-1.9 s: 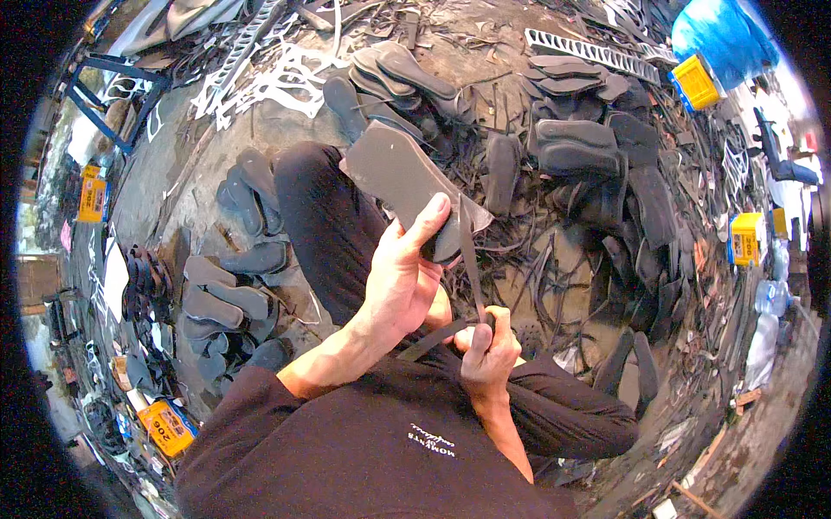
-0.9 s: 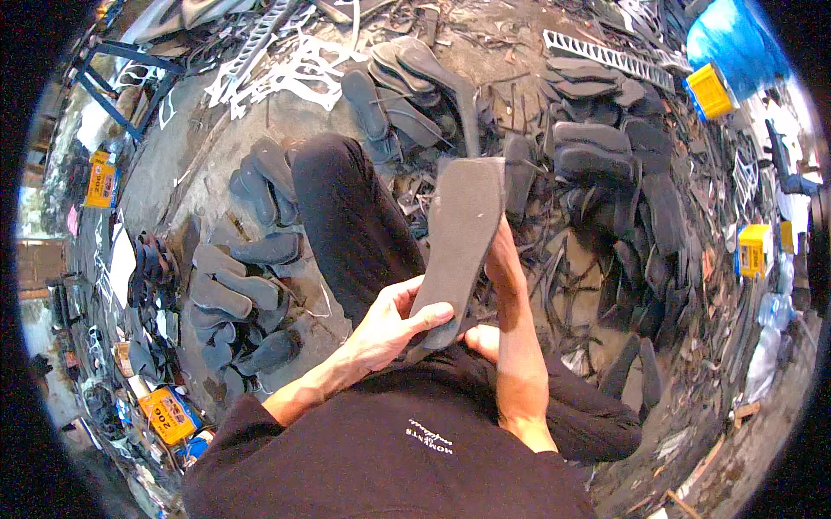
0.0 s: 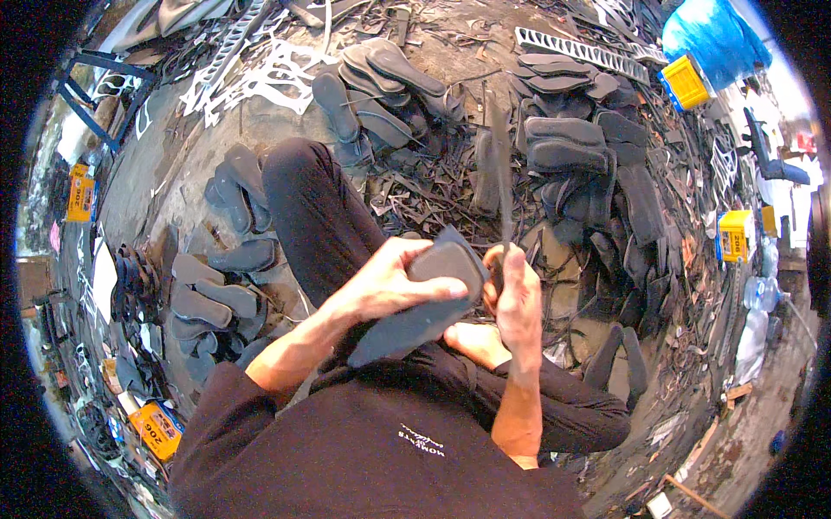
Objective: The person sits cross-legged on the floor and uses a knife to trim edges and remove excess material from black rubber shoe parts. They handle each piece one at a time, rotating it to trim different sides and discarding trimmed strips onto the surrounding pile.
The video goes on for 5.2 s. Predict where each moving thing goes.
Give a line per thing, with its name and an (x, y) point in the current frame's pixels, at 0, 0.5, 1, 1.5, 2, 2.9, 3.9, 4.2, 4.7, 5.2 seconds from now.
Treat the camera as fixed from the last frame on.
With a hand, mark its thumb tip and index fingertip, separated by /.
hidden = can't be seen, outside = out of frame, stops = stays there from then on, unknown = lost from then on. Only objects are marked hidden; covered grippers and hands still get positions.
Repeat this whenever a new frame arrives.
long knife: (503, 188) (444, 218) (427, 232) (408, 235) (531, 201) (510, 194) (511, 208) (604, 184) (504, 272) (543, 273)
black rubber sole: (418, 301) (396, 348) (374, 190) (368, 211) (453, 266) hidden hidden hidden hidden hidden
black rubber sole: (487, 171) (487, 171) (487, 171) (487, 171) (487, 171) (483, 178) (521, 225) (533, 260) (473, 280) (453, 272)
left hand: (461, 291)/(457, 277) (455, 358)/(451, 323) (393, 202)/(390, 201) (394, 234)/(391, 232) (425, 246)/(416, 210) (426, 207)/(420, 200) (505, 226)/(501, 224) (507, 273)/(504, 260) (493, 202)/(490, 212) (494, 262)/(491, 241)
right hand: (519, 248)/(485, 273) (487, 268)/(469, 299) (456, 291)/(452, 302) (429, 242)/(424, 266) (476, 254)/(476, 242) (480, 217)/(477, 214) (527, 263)/(522, 267) (574, 236)/(550, 238) (516, 316)/(492, 318) (558, 303)/(529, 319)

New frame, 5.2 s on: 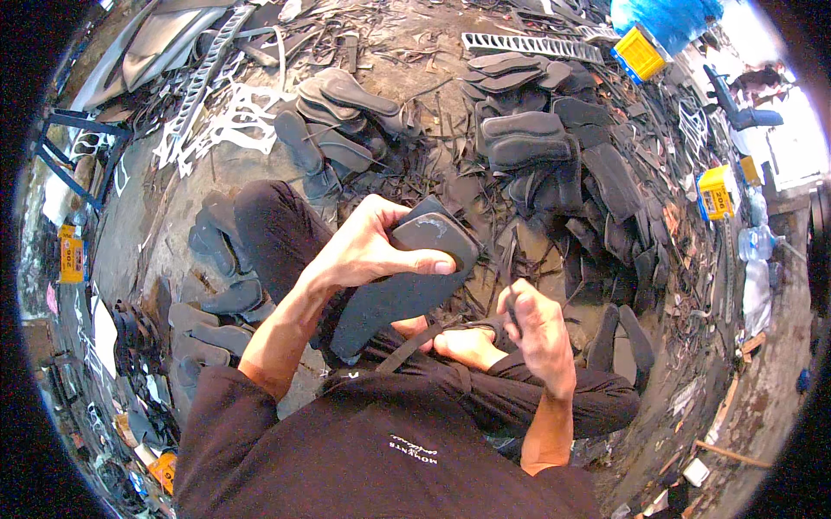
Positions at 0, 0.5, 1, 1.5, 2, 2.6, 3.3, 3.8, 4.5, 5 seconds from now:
long knife: (506, 266) (515, 214) (404, 265) (367, 236) (370, 130) (421, 270) (388, 277) (401, 217) (394, 271) (443, 186)
black rubber sole: (400, 279) (411, 298) (328, 211) (321, 231) (356, 262) (369, 316) (431, 360) (355, 205) (336, 227) (373, 227)
left hand: (449, 264)/(447, 245) (443, 261)/(413, 268) (357, 219)/(356, 221) (347, 255)/(349, 254) (372, 314)/(380, 303) (370, 240)/(391, 259) (484, 351)/(489, 340) (361, 226)/(370, 228) (356, 252)/(367, 245) (380, 288)/(363, 269)
right hand: (524, 292)/(504, 313) (529, 261)/(501, 295) (429, 309)/(430, 318) (389, 264)/(398, 283) (384, 176)/(374, 201) (453, 313)/(452, 319) (487, 298)/(501, 313) (435, 274)/(435, 289) (412, 297)/(417, 304) (415, 253)/(408, 255)

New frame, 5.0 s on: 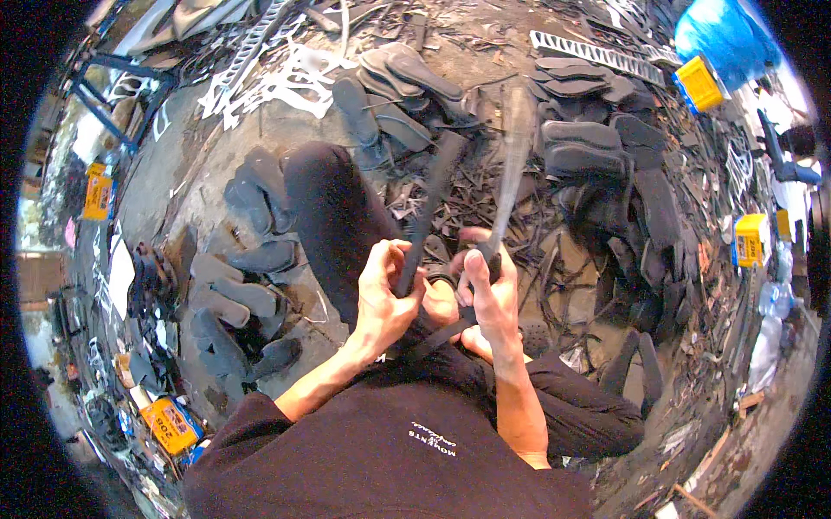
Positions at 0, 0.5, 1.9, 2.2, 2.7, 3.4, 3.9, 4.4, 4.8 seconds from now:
long knife: (509, 182) (545, 162) (441, 264) (462, 290) (443, 257) (438, 115) (484, 257) (482, 241) (472, 247)
black rubber sole: (430, 210) (212, 218) (222, 328) stops
black rubber sole: (580, 134) (580, 134) (378, 179) (386, 184) (387, 188) (420, 219) (434, 291) (429, 314) (436, 328)
black rubber sole: (584, 160) (584, 160) (431, 157) (439, 161) (443, 166) (474, 182) (494, 193) stops
left hand: (424, 273)/(411, 250) (241, 235)/(215, 226) (399, 194)/(383, 199) (394, 197)/(381, 198) (392, 200)/(379, 205) (415, 235)/(414, 228) (449, 212)/(460, 221) (490, 266)/(497, 262) (524, 310)/(522, 309)
right hand: (472, 245)/(461, 245) (510, 192)/(507, 192) (448, 309)/(462, 283) (465, 342)/(478, 327) (433, 270)/(433, 246) (435, 164)/(437, 160) (504, 304)/(493, 294) (521, 329)/(550, 303) (551, 264)/(554, 293)

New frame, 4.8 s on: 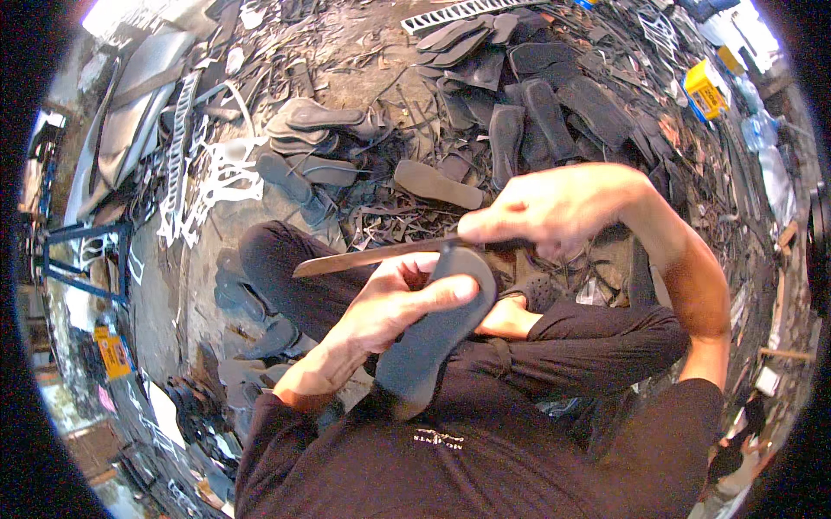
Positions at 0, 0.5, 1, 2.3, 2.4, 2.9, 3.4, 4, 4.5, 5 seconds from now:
long knife: (396, 252) (385, 212) (404, 273) (439, 233) (415, 179) (392, 234) (404, 248) (334, 223) (442, 175) (464, 214)
black rubber sole: (435, 331) (314, 217) (328, 236) (405, 303) (404, 308) (426, 356) (321, 233) (328, 253) (300, 386) (300, 386)
black rubber sole: (438, 186) (438, 186) (438, 186) (438, 186) (438, 186) (438, 186) (438, 186) (438, 186) (433, 184) (406, 202)
left hand: (469, 284)/(476, 283) (341, 224)/(351, 226) (346, 256)/(368, 253) (402, 233)/(408, 234) (430, 269)/(429, 263) (465, 345)/(448, 326) (347, 235)/(348, 234) (346, 280)/(351, 273) (311, 291)/(322, 273) (400, 208)/(412, 209)
right hand: (469, 231)/(502, 253) (434, 270)/(440, 269) (428, 292)/(441, 295) (452, 255)/(455, 267) (459, 224)/(457, 254) (457, 261)/(464, 289) (439, 273)/(445, 287) (374, 244)/(388, 270) (456, 212)/(469, 178) (494, 260)/(477, 285)

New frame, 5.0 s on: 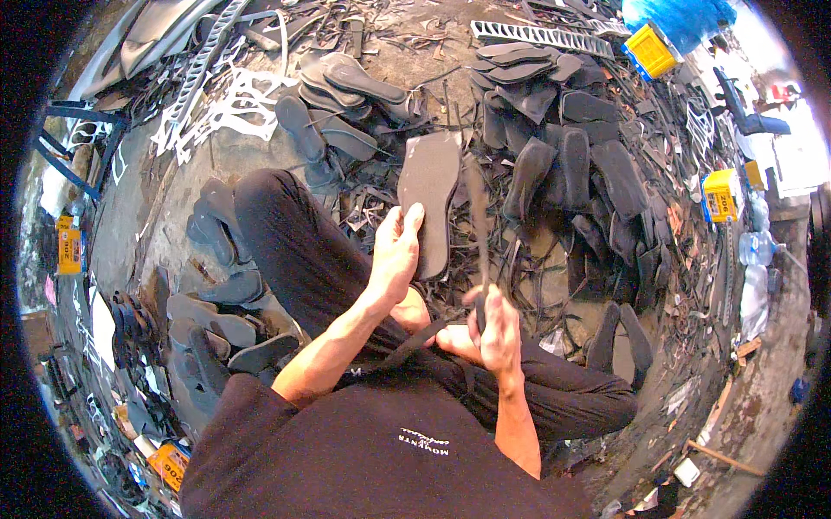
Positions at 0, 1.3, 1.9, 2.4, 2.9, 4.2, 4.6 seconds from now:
long knife: (479, 234) (482, 253) (515, 272) (484, 236) (420, 227) (417, 207) (447, 283)
black rubber sole: (427, 201) (433, 300) (407, 289) (442, 361) (349, 206) (384, 295) (391, 326)
left hand: (418, 205)/(427, 209) (457, 223)/(458, 231) (456, 275)/(450, 256) (486, 372)/(473, 346) (376, 215)/(370, 214) (372, 263)/(385, 266) (421, 246)/(429, 263)
right hand: (495, 289)/(467, 305) (492, 303)/(482, 310) (525, 303)/(515, 323) (501, 260)/(479, 290) (448, 284)/(442, 296) (405, 301)/(413, 278) (466, 330)/(472, 325)

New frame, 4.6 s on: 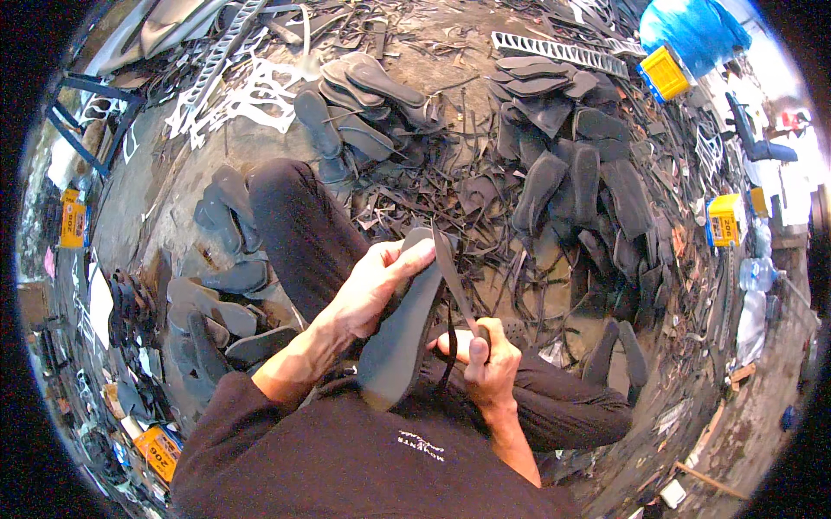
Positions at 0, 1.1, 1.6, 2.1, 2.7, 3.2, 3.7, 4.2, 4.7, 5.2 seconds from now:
long knife: (454, 285) (422, 210) (396, 260) (463, 171) (534, 180) (502, 176) (525, 278) (474, 252) (514, 246) (516, 198)
black rubber sole: (403, 322) (380, 199) (356, 220) (302, 196) (193, 330) (225, 337) stops
black rubber sole: (538, 192) (538, 192) (538, 192) (538, 192) (533, 177) (485, 170) (444, 192) (472, 218) (462, 209) (486, 246)
left hand: (433, 247)/(439, 264) (377, 223)/(384, 229) (368, 255)/(379, 256) (355, 265)/(346, 248) (205, 305)/(208, 315) (457, 231)/(425, 186) (421, 182)/(430, 187) (477, 204)/(477, 211) (467, 193)/(473, 202) (493, 236)/(493, 238)
right hand: (471, 333)/(476, 329) (454, 278)/(449, 287) (421, 301)/(423, 303) (439, 232)/(423, 234) (507, 203)/(536, 204) (470, 223)/(479, 223) (520, 297)/(510, 300) (496, 294)/(494, 299) (530, 265)/(510, 281) (520, 244)/(508, 254)

